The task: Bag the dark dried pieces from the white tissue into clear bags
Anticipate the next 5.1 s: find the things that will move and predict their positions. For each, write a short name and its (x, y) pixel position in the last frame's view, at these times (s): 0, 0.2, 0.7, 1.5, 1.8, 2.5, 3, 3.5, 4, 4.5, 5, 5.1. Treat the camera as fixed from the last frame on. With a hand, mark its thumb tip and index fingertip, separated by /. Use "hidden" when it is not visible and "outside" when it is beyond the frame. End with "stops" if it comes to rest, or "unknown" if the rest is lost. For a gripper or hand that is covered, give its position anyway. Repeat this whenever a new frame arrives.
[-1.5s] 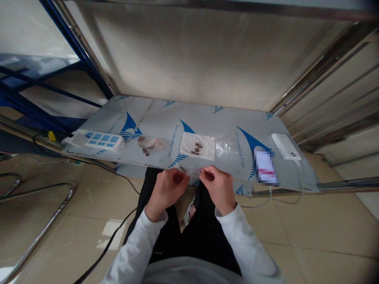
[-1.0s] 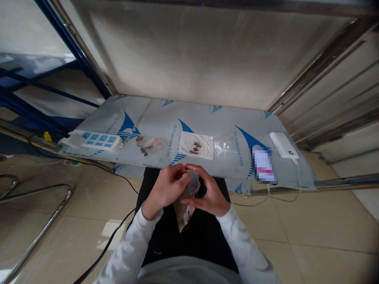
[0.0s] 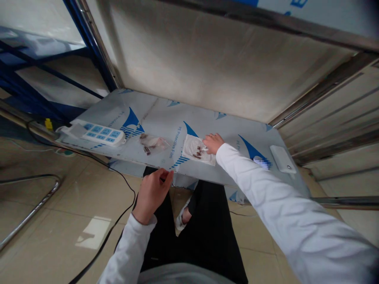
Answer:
small clear zip bag: (204, 148) (201, 147) (225, 141) hidden hidden hidden hidden hidden hidden hidden hidden hidden
small clear zip bag: hidden hidden hidden (152, 141) (183, 144) (141, 134) (199, 158) (208, 173) (210, 177) (208, 166) (200, 147) (199, 146)
left hand: (174, 173)/(171, 181) (168, 174)/(166, 181) (157, 163)/(157, 164) (157, 133)/(155, 136) (173, 141)/(168, 141) (136, 129)/(139, 131) (198, 157)/(195, 156) (209, 170)/(205, 174) (208, 172)/(207, 170) (199, 159)/(200, 158) (165, 153)/(165, 155) (164, 153)/(164, 155)
right hand: (207, 150)/(204, 145) (205, 149)/(201, 145) (219, 145)/(225, 134) (243, 174)/(243, 168) (209, 164)/(204, 160) (191, 171)/(186, 169) (197, 161)/(194, 156) (214, 169)/(209, 173) (203, 187)/(210, 162) (203, 171)/(206, 159) (203, 149)/(201, 145) (202, 148)/(200, 145)

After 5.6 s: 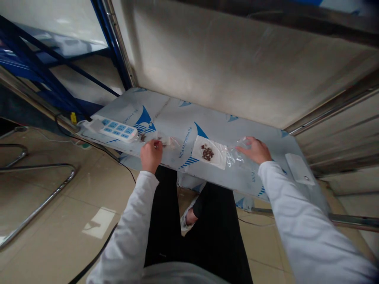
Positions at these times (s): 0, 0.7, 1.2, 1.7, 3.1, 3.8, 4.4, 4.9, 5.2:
small clear zip bag: (144, 136) (149, 132) (218, 176) (213, 190) (210, 148) (240, 155) hidden hidden hidden
small clear zip bag: hidden hidden hidden hidden hidden hidden (213, 168) (222, 170) (218, 178)
left hand: (161, 143)/(160, 143) (154, 128)/(150, 130) (221, 183)/(220, 183) unknown
right hand: (234, 148)/(242, 139) (273, 172)/(275, 166) (221, 181)/(214, 177) (222, 195)/(219, 197) (214, 145)/(211, 146) (242, 150)/(259, 142) (216, 162)/(210, 161) (227, 173)/(216, 171) (225, 174)/(221, 176)

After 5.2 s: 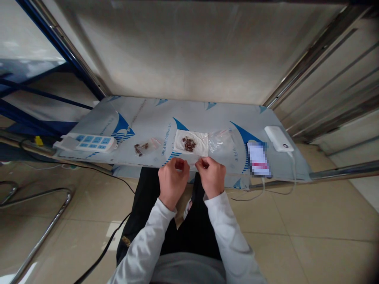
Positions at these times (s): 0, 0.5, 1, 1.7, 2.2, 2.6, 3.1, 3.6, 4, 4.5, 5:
small clear zip bag: (192, 166) (193, 164) (183, 153) (192, 138) (191, 134) (218, 135) hidden hidden hidden hidden hidden
small clear zip bag: hidden hidden hidden hidden hidden hidden (150, 142) (189, 158) (181, 172) (179, 177) (186, 183)
left hand: (186, 164)/(185, 166) (186, 163)/(184, 164) (174, 153)/(175, 157) (145, 160)/(147, 160) (148, 159)/(149, 158) (153, 147)/(150, 145) (148, 141)/(147, 139) (188, 176)/(191, 163) (183, 173)/(182, 173) (181, 181)/(182, 183) (179, 184)/(179, 188)
right hand: (199, 161)/(197, 164) (188, 176)/(194, 151) (183, 159)/(185, 146) (196, 137)/(193, 137) (196, 133)/(193, 132) (217, 137)/(222, 127) (228, 141)/(240, 130) (190, 164)/(188, 154) (184, 183)/(182, 165) (181, 184)/(178, 181) (193, 181)/(192, 183)

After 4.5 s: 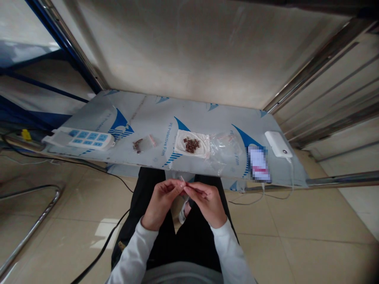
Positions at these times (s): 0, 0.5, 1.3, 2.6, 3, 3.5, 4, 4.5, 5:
small clear zip bag: (183, 181) (189, 187) (196, 176) (188, 140) (188, 139) (187, 140) (202, 134) (226, 141) hidden
small clear zip bag: hidden hidden hidden hidden hidden hidden hidden (142, 134) (189, 145)
left hand: (186, 185)/(186, 187) (182, 188)/(181, 191) (184, 172)/(186, 171) (164, 159)/(165, 160) (157, 143)/(148, 142) (153, 142)/(147, 141) (153, 143)/(148, 144) (144, 137)/(143, 139) (192, 154)/(190, 155)
right hand: (185, 189)/(182, 185) (196, 185)/(195, 187) (190, 181)/(192, 164) (190, 136)/(189, 140) (189, 135)/(188, 136) (191, 139)/(187, 136) (198, 141)/(201, 126) (222, 133)/(234, 125) (188, 149)/(184, 151)

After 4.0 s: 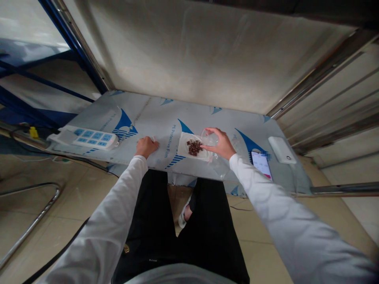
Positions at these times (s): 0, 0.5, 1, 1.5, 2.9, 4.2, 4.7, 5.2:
small clear zip bag: (207, 137) (231, 146) hidden hidden hidden hidden hidden hidden
small clear zip bag: hidden (147, 136) (195, 148) (205, 152) (194, 142) (199, 141) (191, 145) (211, 133)
left hand: (156, 144)/(152, 145) (149, 138)/(148, 140) (197, 158)/(195, 158) (197, 157)/(196, 161) (158, 144)/(151, 145) (157, 144)/(156, 145) (161, 148)/(161, 149) (162, 147)/(162, 149)
right hand: (202, 145)/(207, 129) (226, 137)/(239, 129) (194, 152)/(189, 154) (209, 162)/(208, 148) (198, 138)/(197, 141) (200, 140)/(199, 137) (193, 141)/(193, 145) (210, 136)/(213, 130)

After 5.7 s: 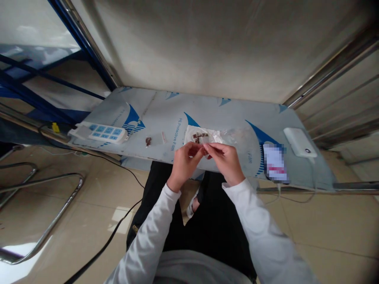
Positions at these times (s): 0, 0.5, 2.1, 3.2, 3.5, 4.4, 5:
small clear zip bag: (200, 140) (207, 156) (219, 130) hidden hidden hidden hidden
small clear zip bag: (156, 140) (156, 140) (151, 140) (203, 160) (202, 161) (204, 136) (202, 135)
left hand: (205, 150)/(204, 152) (203, 158)/(204, 159) (162, 139)/(160, 138) (197, 162)/(195, 166) (193, 159)/(192, 161) (175, 169)/(177, 176) (174, 170)/(176, 177)
right hand: (204, 147)/(201, 148) (206, 168)/(209, 144) (218, 132)/(218, 121) (208, 160)/(206, 169) (206, 167)/(203, 147) (206, 138)/(205, 132) (206, 135)/(203, 132)

